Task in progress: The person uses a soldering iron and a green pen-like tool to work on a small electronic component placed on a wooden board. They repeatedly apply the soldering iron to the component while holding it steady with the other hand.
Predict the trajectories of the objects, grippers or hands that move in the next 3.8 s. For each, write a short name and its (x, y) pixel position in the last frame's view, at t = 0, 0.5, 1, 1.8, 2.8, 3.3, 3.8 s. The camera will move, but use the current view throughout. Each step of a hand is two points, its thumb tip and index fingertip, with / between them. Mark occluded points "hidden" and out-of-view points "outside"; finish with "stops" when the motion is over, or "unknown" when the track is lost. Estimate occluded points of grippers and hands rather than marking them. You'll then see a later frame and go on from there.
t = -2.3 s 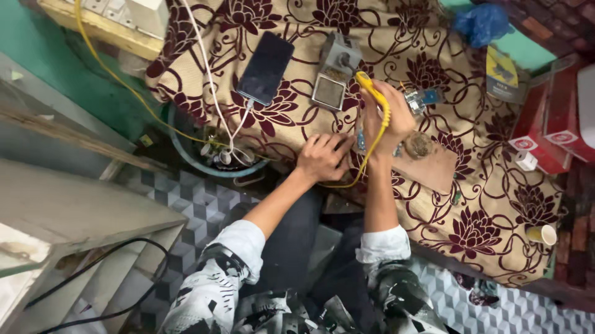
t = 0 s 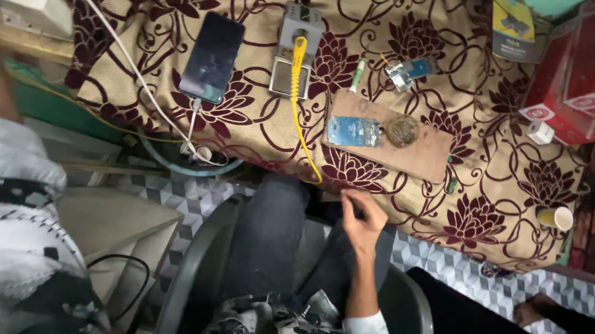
yellow soldering iron: (300, 48) (300, 48) (287, 56) (431, 137) (445, 156) (454, 152) (441, 151)
right hand: (345, 196)/(347, 194) (382, 164)/(390, 159) (295, 66)/(288, 45) (448, 147)/(451, 134) (472, 159)/(466, 152) (477, 160)/(474, 152) (462, 154)/(464, 149)

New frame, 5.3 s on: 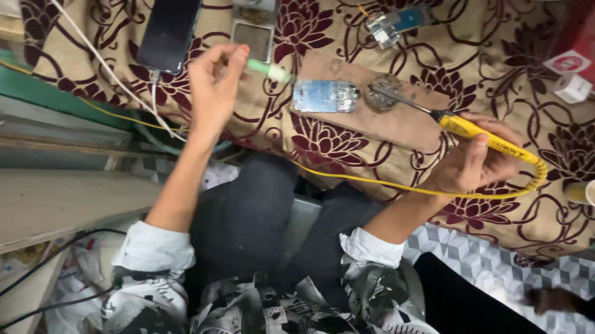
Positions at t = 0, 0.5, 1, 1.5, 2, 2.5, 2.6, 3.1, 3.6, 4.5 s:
yellow soldering iron: (456, 124) (411, 117) (390, 119) (388, 121) (387, 120) (381, 116) stops
green and white precision screwdriver: (270, 71) (251, 77) (263, 81) (265, 80) (272, 83) stops
left hand: (244, 50)/(249, 54) (254, 75)/(239, 70) (268, 87)/(259, 70) (263, 79)/(262, 69) (273, 84)/(267, 75) (269, 85)/(263, 75) (269, 85)/(263, 75) (270, 85)/(264, 76) (270, 86)/(265, 77) (273, 87)/(263, 83)
right hand: (483, 135)/(485, 125) (432, 123)/(439, 114) (407, 122)/(412, 113) (406, 123)/(412, 115) (405, 123)/(409, 114) (399, 119)/(403, 111) (399, 119)/(403, 111) (397, 118)/(402, 111) (401, 121)/(406, 113) (401, 120)/(412, 114)

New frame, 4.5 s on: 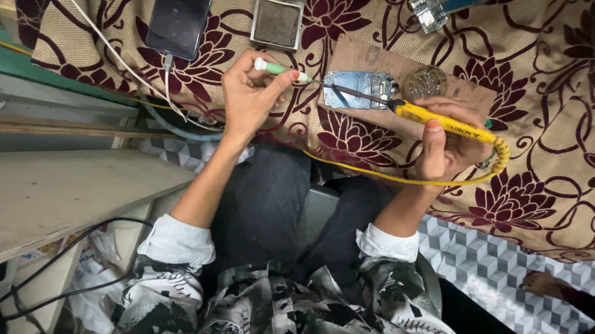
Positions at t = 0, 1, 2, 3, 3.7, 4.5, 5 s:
right hand: (436, 117)/(449, 110) (428, 119)/(433, 112) (427, 123)/(432, 116) (437, 122)/(444, 113) (432, 124)/(439, 116) stops

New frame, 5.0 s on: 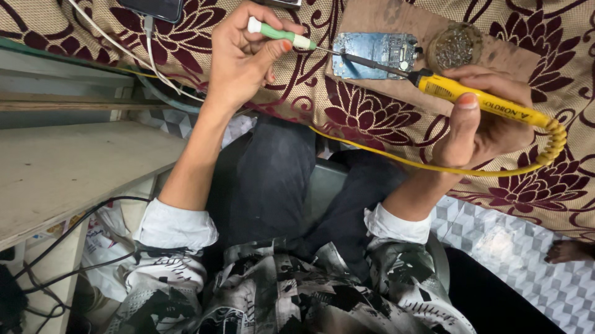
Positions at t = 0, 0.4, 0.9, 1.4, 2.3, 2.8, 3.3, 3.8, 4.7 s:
yellow soldering iron: (438, 87) (437, 88) (436, 90) (425, 93) (421, 95) (432, 93) (425, 93) (425, 91) (459, 88)
green and white precision screwdriver: (291, 38) (291, 38) (291, 39) (295, 40) (287, 33) (289, 30) (289, 31) (291, 31) (263, 29)
left hand: (288, 39)/(278, 27) (289, 40)/(278, 27) (290, 39)/(279, 27) (294, 43)/(291, 24) (285, 35)/(282, 17) (285, 33)/(279, 16) (288, 34)/(280, 20) (291, 32)/(284, 25) (264, 27)/(266, 23)
right hand: (471, 89)/(477, 81) (470, 90)/(476, 81) (466, 93)/(474, 84) (449, 102)/(458, 90) (441, 106)/(461, 96) (453, 103)/(465, 92) (447, 102)/(461, 93) (447, 102)/(470, 98) (487, 102)/(501, 90)

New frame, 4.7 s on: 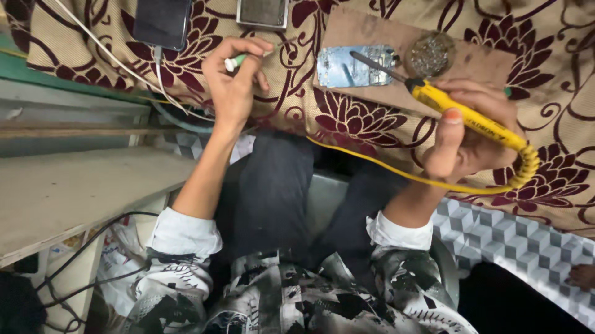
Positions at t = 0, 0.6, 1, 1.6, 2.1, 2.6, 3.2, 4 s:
yellow soldering iron: (430, 96) (439, 94) (430, 94) (416, 86) (404, 76) (405, 74) (407, 76) (413, 76)
green and white precision screwdriver: (255, 56) (273, 68) (261, 70) (263, 64) (281, 66) (288, 64) stops
left hand: (256, 54)/(257, 50) (268, 81)/(271, 86) (238, 59)/(249, 72) (257, 80)/(276, 64) (276, 103)/(293, 76) (285, 102)/(296, 63) (293, 107)/(307, 72) (299, 106)/(318, 63)
right hand: (454, 107)/(468, 94) (462, 102)/(472, 91) (451, 99)/(461, 89) (435, 91)/(448, 80) (423, 83)/(433, 69) (423, 81)/(431, 67) (425, 81)/(435, 69) (430, 82)/(438, 70)

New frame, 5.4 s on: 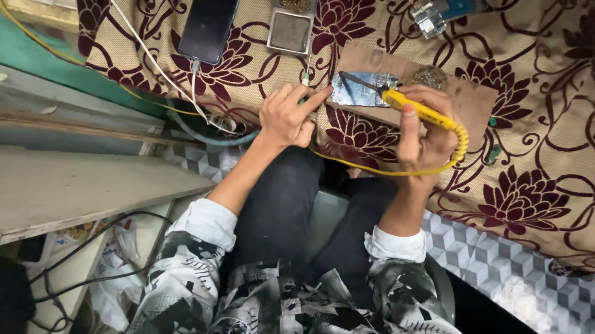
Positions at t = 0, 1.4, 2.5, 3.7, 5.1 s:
yellow soldering iron: (396, 100) (467, 112) (396, 94) stops
right hand: (409, 104)/(413, 95) (486, 116)/(491, 104) (407, 104)/(421, 87) stops

